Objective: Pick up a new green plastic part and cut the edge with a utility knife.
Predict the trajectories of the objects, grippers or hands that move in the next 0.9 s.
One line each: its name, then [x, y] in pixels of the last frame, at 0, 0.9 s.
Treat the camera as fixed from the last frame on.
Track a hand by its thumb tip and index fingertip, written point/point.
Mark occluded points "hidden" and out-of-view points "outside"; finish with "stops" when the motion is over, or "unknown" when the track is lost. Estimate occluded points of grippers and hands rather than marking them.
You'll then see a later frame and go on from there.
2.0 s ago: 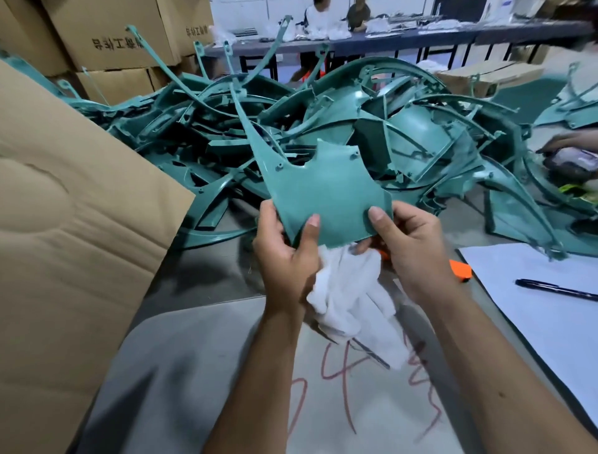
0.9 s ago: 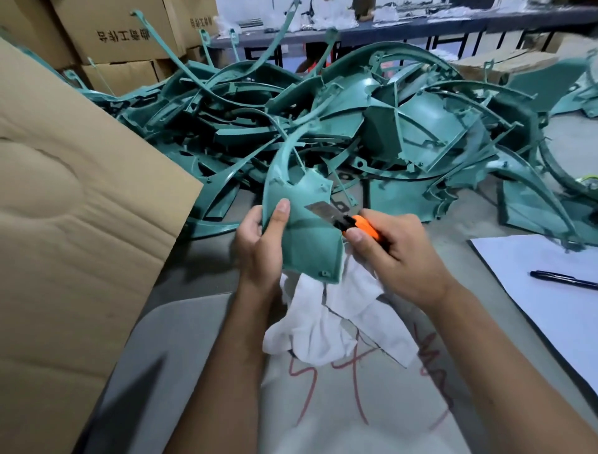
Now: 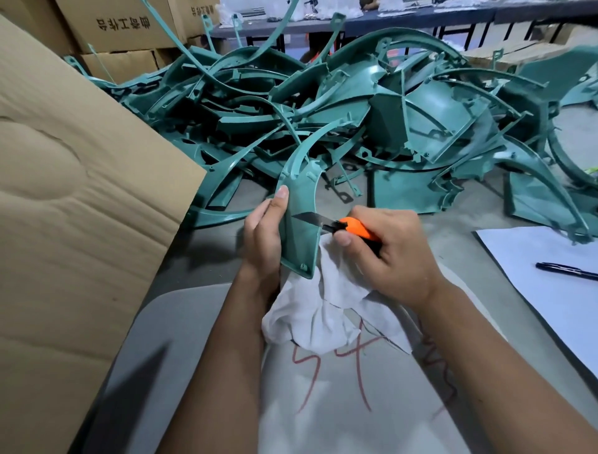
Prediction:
green plastic part with a long curved arm: [301, 213] [313, 230]
orange utility knife: [355, 229] [395, 204]
left hand: [283, 188]/[303, 215] [304, 196]/[310, 219]
right hand: [337, 222]/[360, 245] [377, 188]/[396, 223]

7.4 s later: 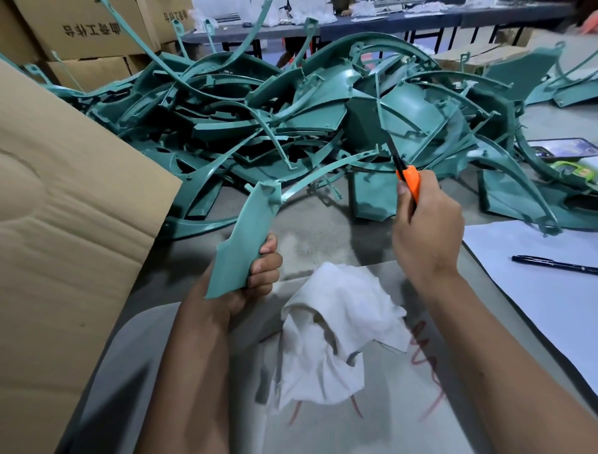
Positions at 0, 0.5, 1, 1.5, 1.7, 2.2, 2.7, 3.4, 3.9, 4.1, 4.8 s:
green plastic part with a long curved arm: hidden hidden [244, 242] [296, 223] [302, 188] [267, 176] [310, 188] [318, 196] [316, 195] [313, 197] [311, 210]
orange utility knife: [410, 181] [397, 189] [398, 189] [355, 209] [383, 191] [353, 246] [326, 223] [358, 203] [397, 184] [373, 194] [410, 183]
right hand: [408, 184]/[411, 198] [392, 190]/[400, 207] [390, 191]/[396, 209] [322, 241]/[370, 240] [340, 214]/[374, 223] [335, 246]/[326, 258] [322, 224]/[337, 239] [350, 199]/[367, 222] [391, 185]/[392, 212] [367, 191]/[374, 215] [403, 182]/[410, 208]

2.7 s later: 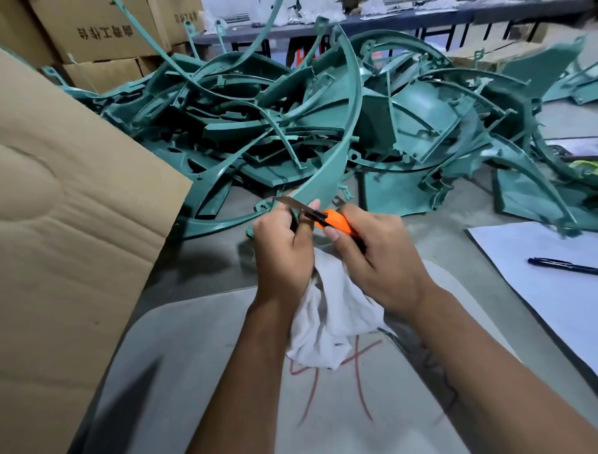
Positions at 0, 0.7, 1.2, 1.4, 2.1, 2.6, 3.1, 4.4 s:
green plastic part with a long curved arm: [320, 187] [328, 196] [326, 195] [322, 196] [321, 210] [286, 221] [279, 229] [280, 155]
orange utility knife: [336, 223] [369, 203] [409, 183] [384, 194] [422, 183] [392, 194] [432, 179] [372, 213]
left hand: [310, 204]/[309, 221] [316, 207]/[320, 205] [307, 208]/[311, 204] [304, 210]/[306, 218] [300, 224]/[312, 215] [251, 233]/[258, 215] [241, 240]/[243, 216] [270, 180]/[276, 175]
right hand: [332, 224]/[347, 239] [360, 199]/[378, 222] [402, 184]/[403, 212] [378, 191]/[385, 215] [415, 181]/[422, 208] [385, 192]/[397, 215] [426, 177]/[431, 205] [358, 207]/[377, 235]

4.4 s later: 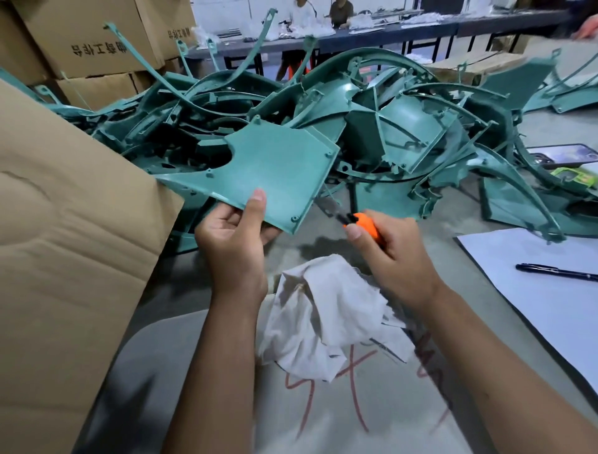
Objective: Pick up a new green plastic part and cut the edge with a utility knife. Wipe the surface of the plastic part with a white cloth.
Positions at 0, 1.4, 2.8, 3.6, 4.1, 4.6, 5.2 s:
green plastic part with a long curved arm: [271, 170] [283, 176] [318, 195] [301, 198] [278, 194] [236, 199] [245, 216]
orange utility knife: [363, 225] [373, 213] [398, 194] [391, 205] [383, 215] [393, 265] [393, 265]
white cloth: [327, 315] [327, 315] [327, 315] [327, 315] [327, 315] [313, 358] [365, 240]
left hand: [261, 195]/[267, 190] [267, 195]/[275, 192] [316, 231]/[308, 216] [293, 231]/[294, 228] [253, 209]/[268, 213] [194, 208]/[203, 191] [203, 214]/[217, 213]
right hand: [348, 219]/[368, 246] [360, 205]/[378, 236] [396, 193]/[388, 207] [389, 198]/[378, 213] [382, 215]/[389, 238] [290, 362]/[259, 299] [381, 213]/[369, 206]

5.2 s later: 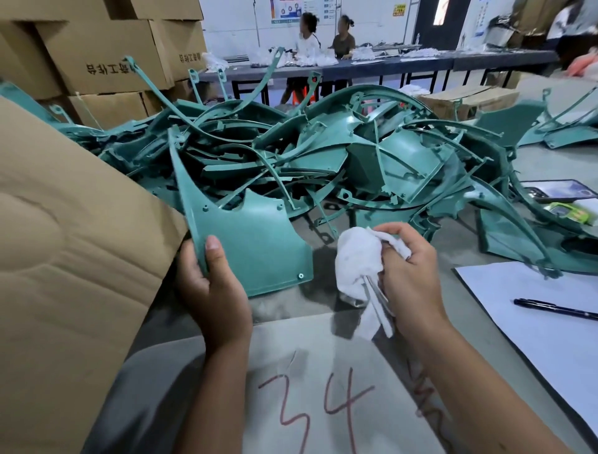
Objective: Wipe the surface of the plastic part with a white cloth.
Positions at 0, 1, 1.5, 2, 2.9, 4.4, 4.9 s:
green plastic part with a long curved arm: [248, 243] [329, 238] [282, 210] [322, 224] [318, 240] [319, 239] [307, 233]
white cloth: [364, 270] [391, 235] [347, 251] [387, 239] [385, 243] [389, 248] [377, 242]
left hand: [206, 241]/[219, 240] [318, 258]/[327, 241] [279, 239]/[277, 221] [338, 261]/[333, 235] [337, 280]/[369, 292] [319, 274]/[313, 253] [308, 265]/[301, 248]
right hand: [381, 244]/[369, 238] [377, 227]/[367, 250] [337, 252]/[327, 259] [382, 237]/[399, 269] [351, 239]/[348, 237] [360, 239]/[354, 234] [364, 230]/[347, 230]

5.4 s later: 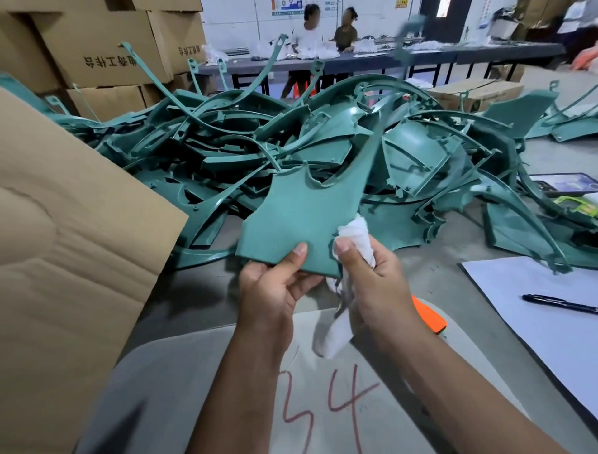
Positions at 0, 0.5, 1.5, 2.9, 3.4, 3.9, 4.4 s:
green plastic part with a long curved arm: [304, 217] [311, 257] [304, 268] [314, 236] [325, 259] [256, 226] [275, 232]
white cloth: [351, 257] [410, 222] [426, 226] [378, 259] [389, 225] [456, 214] [353, 243]
left hand: [303, 249]/[297, 235] [302, 286]/[300, 265] [282, 287]/[292, 271] [302, 238]/[287, 222] [317, 260]/[320, 239] [236, 239]/[240, 216] [235, 235]/[256, 230]
right hand: [334, 240]/[324, 237] [398, 210]/[397, 223] [417, 210]/[413, 216] [378, 223]/[363, 248] [390, 218]/[380, 209] [466, 200]/[446, 224] [376, 227]/[341, 229]

